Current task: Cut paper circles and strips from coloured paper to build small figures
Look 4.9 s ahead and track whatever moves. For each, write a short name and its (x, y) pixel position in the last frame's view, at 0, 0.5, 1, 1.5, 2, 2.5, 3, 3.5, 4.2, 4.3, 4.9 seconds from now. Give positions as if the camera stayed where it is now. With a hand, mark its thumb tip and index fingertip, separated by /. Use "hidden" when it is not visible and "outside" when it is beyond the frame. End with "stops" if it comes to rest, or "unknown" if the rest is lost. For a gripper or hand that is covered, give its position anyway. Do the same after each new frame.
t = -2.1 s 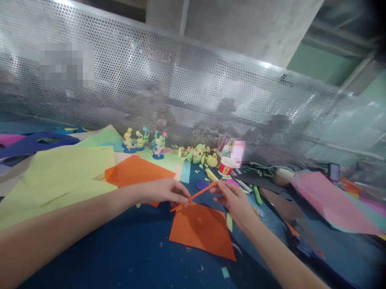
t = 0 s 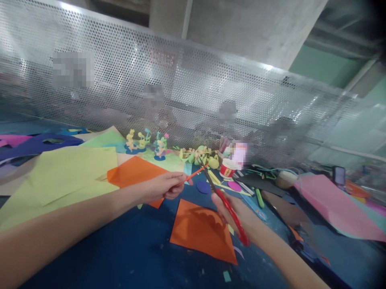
thin orange paper stick: (191, 177) (184, 174) (179, 164) (183, 168) (184, 170) (186, 170) (190, 172) (193, 172) (193, 180) stops
red and yellow scissors: (223, 201) (222, 198) (222, 198) (221, 201) (220, 202) (219, 202) (216, 206) (219, 204) stops
left hand: (188, 177)/(189, 185) (183, 170)/(180, 172) (178, 163)/(177, 165) (185, 167)/(182, 169) (188, 171)/(183, 170) (189, 171)/(185, 171) (191, 175)/(186, 175) (187, 172)/(192, 171) (185, 185)/(195, 180) stops
right hand: (211, 195)/(221, 210) (213, 192)/(218, 205) (216, 189)/(218, 209) (213, 192)/(214, 210) (214, 193)/(212, 209) (215, 191)/(211, 209) (213, 198)/(208, 218) (214, 196)/(213, 216) (213, 196)/(216, 219) stops

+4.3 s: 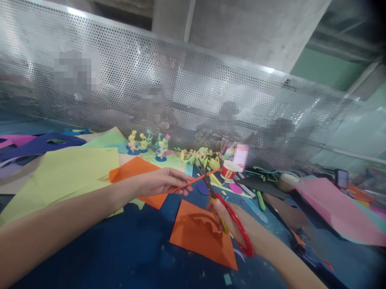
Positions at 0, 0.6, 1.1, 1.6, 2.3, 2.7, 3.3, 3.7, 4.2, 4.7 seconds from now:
thin orange paper stick: (195, 181) (195, 181) (188, 186) (191, 191) (205, 203) (213, 196) (227, 185) (223, 191) (229, 184) (204, 205)
red and yellow scissors: (221, 207) (220, 208) (224, 199) (234, 207) (235, 212) (236, 217) stops
small orange paper sheet: (202, 233) (202, 233) (202, 233) (202, 233) (202, 233) (204, 236) (191, 205) (169, 179) (161, 181) (161, 181)
dark blue paper circle: (203, 189) (203, 189) (203, 189) (203, 189) (203, 189) (203, 189) (203, 189) (203, 189) (209, 192) (193, 217)
left hand: (186, 186)/(196, 181) (186, 187)/(196, 182) (187, 188)/(196, 182) (192, 194)/(195, 191) (201, 212)/(203, 208) (200, 221)/(203, 207) (181, 193)/(188, 193) (176, 174)/(181, 173) (211, 200)/(208, 190) (198, 234)/(204, 211)
right hand: (213, 199)/(219, 223) (212, 199)/(219, 222) (214, 193)/(223, 213) (238, 207)/(230, 194) (208, 193)/(205, 195) (223, 185)/(220, 188) (243, 179)/(243, 183) (224, 188)/(224, 189) (224, 189)/(222, 193) (201, 211)/(196, 209)

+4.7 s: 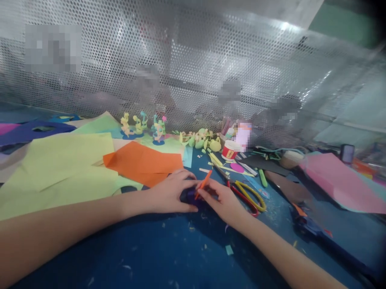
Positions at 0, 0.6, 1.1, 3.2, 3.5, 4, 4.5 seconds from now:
thin orange paper stick: (204, 184) (204, 181) (212, 178) (199, 181) (196, 176) stops
blue hot glue gun: (314, 227) (314, 227) (314, 227) (362, 227) (238, 208) (222, 194) (218, 194)
left hand: (198, 212)/(204, 190) (194, 193)/(201, 178) (192, 187)/(203, 178) (200, 188)/(198, 190) (198, 181)/(195, 187) stops
right hand: (201, 190)/(196, 188) (201, 188)/(195, 186) (212, 181)/(206, 180) (328, 235)/(314, 243) (231, 216)/(241, 239) (217, 200)/(232, 219) (215, 200)/(231, 219)

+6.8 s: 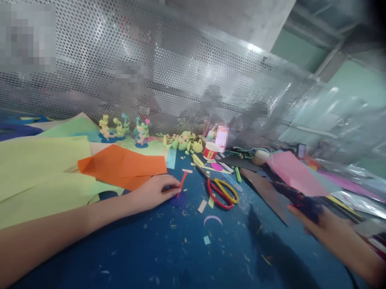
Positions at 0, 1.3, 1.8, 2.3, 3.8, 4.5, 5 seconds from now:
blue hot glue gun: (305, 204) hidden hidden hidden (278, 207) stops
left hand: (181, 190)/(181, 193) (180, 189)/(180, 191) (179, 189)/(179, 191) (178, 188)/(179, 191) (169, 189)/(178, 190) (168, 182)/(176, 184) (169, 184)/(176, 185)
right hand: (293, 209)/(293, 211) (249, 189)/(247, 191) (253, 181)/(255, 182) (243, 174)/(245, 179) (178, 191)/(178, 191) (178, 190)/(179, 192) (178, 190)/(181, 193)

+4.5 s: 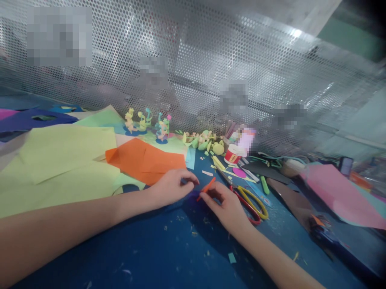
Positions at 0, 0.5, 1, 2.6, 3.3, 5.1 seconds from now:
thin orange paper stick: (206, 189) (206, 188) (206, 188) (203, 190) (218, 178) (216, 177)
small orange paper sheet: (162, 161) (162, 161) (162, 161) (156, 151) (144, 154) (67, 129)
large orange paper sheet: (134, 159) (134, 159) (134, 159) (147, 168) (149, 171) (70, 142)
dark blue paper circle: (195, 199) (195, 199) (195, 199) (195, 199) (206, 189) (208, 189)
left hand: (191, 184)/(199, 186) (192, 185)/(199, 187) (194, 176)/(199, 180) (150, 146)/(155, 138) (144, 139)/(148, 141) (71, 110)/(71, 110)
right hand: (202, 194)/(202, 195) (202, 194)/(205, 198) (214, 185)/(209, 184) (203, 194)/(202, 191) (214, 185)/(213, 183) (216, 190)/(216, 175)

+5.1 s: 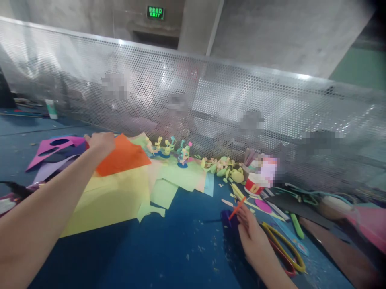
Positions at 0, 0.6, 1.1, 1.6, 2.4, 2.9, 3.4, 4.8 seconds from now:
large orange paper sheet: (119, 164) (98, 159) stops
large yellow paper sheet: (107, 205) (107, 205) (107, 205) (109, 204) (122, 209) (181, 208) (186, 228) (188, 231)
light green paper scrap: (151, 211) (151, 211) (151, 211) (152, 207) (259, 180) hidden hidden hidden
left hand: (125, 141)/(124, 140) (136, 185)/(150, 181) (133, 191)/(148, 181) (132, 192)/(147, 182) (154, 179)/(157, 173) (199, 171)/(190, 172) (209, 190)/(199, 190) outside
right hand: (238, 222)/(237, 205) (244, 221)/(249, 219) (234, 233)/(235, 228) (154, 229)/(147, 217) (257, 194)/(250, 186) (238, 222)/(233, 214) (240, 208)/(236, 204) outside

